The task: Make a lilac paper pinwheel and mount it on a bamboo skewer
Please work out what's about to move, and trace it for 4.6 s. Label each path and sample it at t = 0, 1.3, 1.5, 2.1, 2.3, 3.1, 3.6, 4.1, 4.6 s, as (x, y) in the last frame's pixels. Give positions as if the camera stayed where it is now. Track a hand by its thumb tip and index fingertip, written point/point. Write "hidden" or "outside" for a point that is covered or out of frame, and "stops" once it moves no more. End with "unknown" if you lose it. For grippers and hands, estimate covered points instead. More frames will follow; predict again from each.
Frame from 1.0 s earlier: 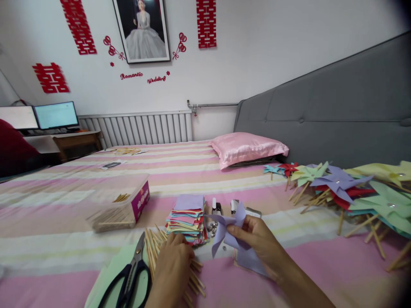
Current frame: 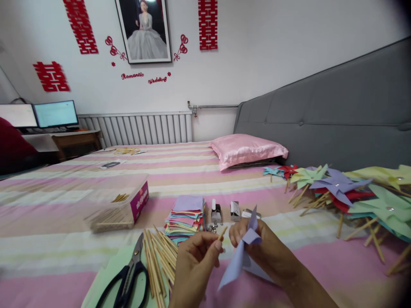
lilac paper pinwheel: (244, 244) (227, 246) (227, 245) (227, 246) (227, 245) (226, 247) (226, 247) (229, 246) (236, 222)
left hand: (223, 241)/(223, 244) (210, 242)/(216, 236) (210, 241)/(216, 236) (210, 243)/(217, 239) (210, 243)/(218, 240) (210, 245)/(218, 241) (210, 245)/(217, 238) (214, 246)/(222, 242) (215, 244)/(222, 245)
right hand: (246, 241)/(243, 240) (232, 239)/(226, 240) (232, 239)/(226, 240) (232, 240)/(227, 239) (232, 240)/(226, 239) (232, 240)/(228, 241) (231, 239)/(228, 241) (232, 237)/(232, 237) (236, 222)/(238, 214)

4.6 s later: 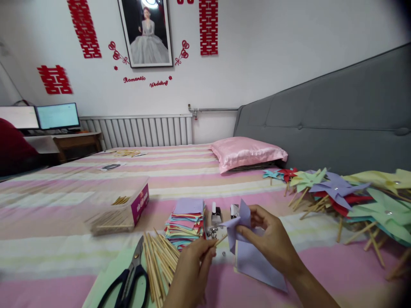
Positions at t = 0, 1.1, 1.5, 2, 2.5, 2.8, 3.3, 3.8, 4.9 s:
lilac paper pinwheel: (236, 225) (224, 210) (223, 210) (223, 210) (239, 218) (239, 219) (239, 218) (232, 215) (226, 220)
bamboo skewer: (219, 242) (215, 236) (214, 236) (215, 236) (225, 243) (226, 245) (226, 244) (221, 241) (216, 233)
left hand: (216, 247)/(222, 249) (219, 243)/(222, 246) (218, 242)/(222, 245) (218, 243)/(221, 245) (226, 252)/(229, 258) (227, 253)/(230, 260) (227, 252)/(230, 258) (223, 249)/(226, 254) (220, 244)/(220, 246)
right hand: (237, 225)/(239, 217) (232, 226)/(229, 229) (234, 224)/(233, 229) (236, 220)/(235, 219) (239, 218)/(237, 216) (237, 219)/(238, 221) (237, 219)/(238, 222) (241, 215)/(237, 208) (240, 220)/(242, 217)

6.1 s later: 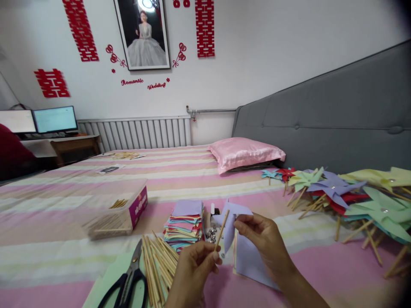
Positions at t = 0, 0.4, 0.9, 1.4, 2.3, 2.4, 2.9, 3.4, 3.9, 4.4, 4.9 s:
lilac paper pinwheel: (231, 222) (206, 206) (200, 206) (200, 206) (205, 203) (207, 201) (209, 199) stops
bamboo skewer: (219, 238) (208, 237) (206, 236) (206, 236) (210, 236) (211, 235) stops
left hand: (222, 251)/(223, 253) (214, 241)/(215, 245) (213, 241)/(215, 243) (214, 240)/(216, 243) (218, 245)/(218, 244) (219, 246)/(219, 246) (219, 247)/(219, 250) (220, 247)/(219, 253) stops
right hand: (235, 223)/(236, 222) (242, 214)/(242, 222) (221, 243)/(220, 246) (217, 261)/(215, 260) (216, 268)/(214, 276) (215, 264)/(214, 274) stops

